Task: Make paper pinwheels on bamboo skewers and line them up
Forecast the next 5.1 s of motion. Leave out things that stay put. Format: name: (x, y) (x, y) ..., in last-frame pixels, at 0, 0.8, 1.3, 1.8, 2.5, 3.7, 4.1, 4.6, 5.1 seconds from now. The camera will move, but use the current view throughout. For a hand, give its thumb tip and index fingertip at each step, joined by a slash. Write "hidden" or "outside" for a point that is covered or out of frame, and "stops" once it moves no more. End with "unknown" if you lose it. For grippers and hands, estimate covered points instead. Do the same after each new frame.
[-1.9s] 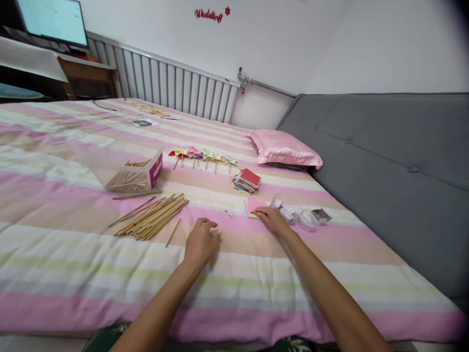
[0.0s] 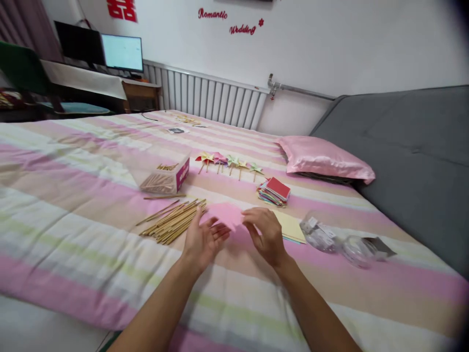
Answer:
pink paper square: (226, 215) (238, 243) (239, 242) (234, 242) (237, 242) (239, 241) (241, 223) (240, 240) (240, 244)
left hand: (206, 207)/(227, 215) (232, 229)/(225, 215) (248, 258)/(241, 235) (245, 256)/(225, 230) (232, 247)/(223, 236) (238, 227)/(240, 227) (213, 207)/(230, 219) (237, 231)/(237, 230) (241, 233)/(242, 234)
right hand: (248, 221)/(242, 220) (251, 231)/(252, 219) (265, 224)/(259, 212) (247, 241)/(241, 228) (248, 240)/(253, 220) (253, 231)/(250, 222) (265, 222)/(262, 222) (261, 243)/(255, 242) (252, 243)/(252, 247)

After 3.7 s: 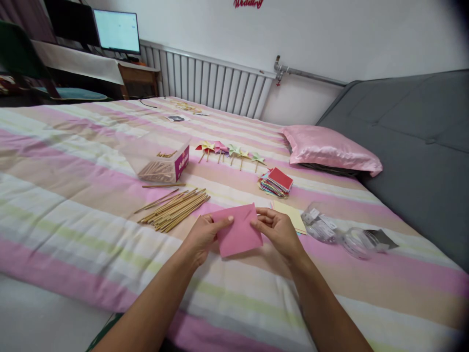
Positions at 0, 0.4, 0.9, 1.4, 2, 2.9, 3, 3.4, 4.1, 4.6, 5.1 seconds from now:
pink paper square: (237, 231) (239, 213) (238, 230) (238, 234) (237, 233) (237, 233) (237, 233) (239, 232) (239, 232) (236, 224) (240, 226)
left hand: (236, 217)/(239, 217) (210, 196)/(228, 209) (235, 221)/(235, 220) (239, 223)/(240, 224) (238, 222)/(239, 225) (241, 229)/(241, 224) (242, 229)/(242, 225) (241, 226)/(242, 229) (245, 233)/(242, 225) (239, 221)/(239, 220) (243, 224)/(245, 222)
right hand: (252, 221)/(249, 212) (264, 212)/(261, 212) (260, 234)/(253, 232) (250, 233)/(250, 237) (249, 232)/(253, 234) (247, 235)/(253, 237) (247, 234)/(252, 237) (247, 232)/(252, 237) (247, 232)/(252, 235) (246, 226)/(253, 199) (248, 221)/(247, 220)

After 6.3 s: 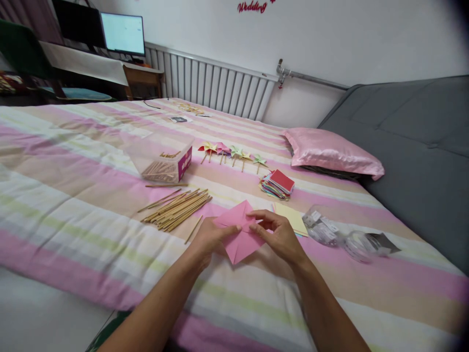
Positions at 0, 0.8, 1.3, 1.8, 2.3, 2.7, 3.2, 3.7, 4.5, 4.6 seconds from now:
pink paper square: (240, 231) (242, 236) (242, 237) (242, 239) (241, 232) (240, 231) (229, 218) (232, 219) (235, 216) (235, 216)
left hand: (244, 227)/(243, 224) (245, 225)/(247, 232) (246, 228)/(249, 231) (249, 234)/(246, 230) (245, 227)/(243, 222) (244, 224)/(242, 222) (229, 213)/(229, 210) (235, 216)/(235, 213) (240, 217)/(238, 213) (240, 217)/(238, 214)
right hand: (250, 226)/(248, 214) (252, 234)/(256, 237) (253, 232)/(255, 235) (251, 234)/(254, 237) (250, 227)/(256, 202) (259, 216)/(265, 201) (247, 243)/(235, 230) (241, 235)/(239, 233) (245, 224)/(247, 229) (246, 223)/(247, 229)

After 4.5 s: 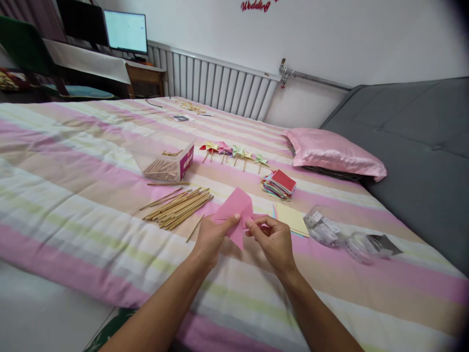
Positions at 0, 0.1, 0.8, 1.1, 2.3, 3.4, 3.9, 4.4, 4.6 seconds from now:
pink paper square: (237, 215) (237, 215) (240, 214) (239, 214) (246, 232) (243, 231) (232, 219) stops
left hand: (242, 216)/(240, 212) (242, 216)/(241, 213) (245, 217)/(245, 217) (245, 217)/(244, 216) (245, 220)/(241, 234) (246, 224)/(243, 226) (236, 215)/(233, 216) stops
right hand: (248, 223)/(249, 228) (248, 222)/(249, 228) (246, 223)/(247, 231) (247, 223)/(251, 229) (254, 227)/(264, 232) (254, 219)/(253, 223) (269, 213)/(271, 205) (239, 240)/(232, 233) (238, 236)/(235, 232)

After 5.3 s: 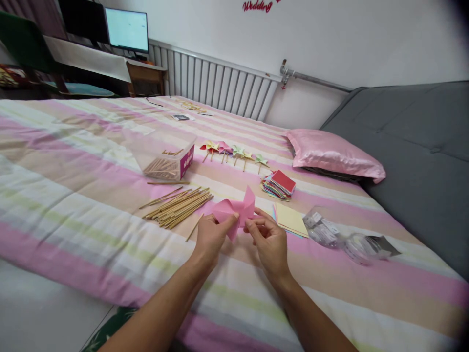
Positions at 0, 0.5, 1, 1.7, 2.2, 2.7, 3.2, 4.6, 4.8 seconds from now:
pink paper square: (237, 213) (241, 213) (239, 216) (244, 222) (242, 236) (242, 241) (241, 231) (231, 218) (231, 216)
left hand: (239, 214)/(239, 217) (241, 217)/(237, 228) (239, 214)/(238, 219) (246, 221)/(245, 223) unknown
right hand: (248, 221)/(247, 228) (249, 221)/(246, 227) (249, 223)/(261, 217) (249, 221)/(257, 209) (249, 234)/(247, 216) (245, 239)/(248, 218) (248, 230)/(253, 208) (238, 237)/(234, 232) (239, 231)/(238, 231)

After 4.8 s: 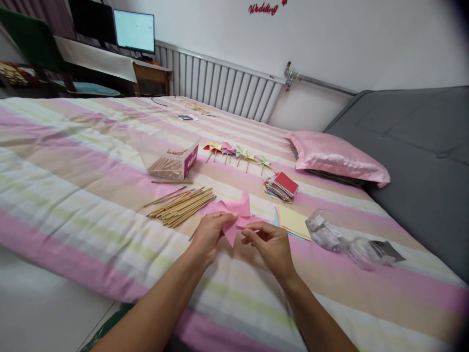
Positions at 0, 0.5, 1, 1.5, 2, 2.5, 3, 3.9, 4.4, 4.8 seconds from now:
pink paper square: (235, 216) (242, 213) (244, 214) (246, 214) (232, 207) (234, 208) stops
left hand: (239, 216)/(234, 221) (244, 217)/(242, 224) (248, 218)/(246, 229) (248, 219)/(246, 227) (229, 211)/(228, 219) (232, 214)/(231, 221) (232, 214)/(232, 220) stops
right hand: (243, 231)/(242, 231) (251, 223)/(251, 228) (251, 223)/(252, 228) (250, 223)/(249, 228) (273, 215)/(270, 211) (259, 223)/(257, 225) (262, 222)/(257, 223) (263, 223)/(259, 224) (261, 221)/(260, 226) (261, 227)/(256, 229)

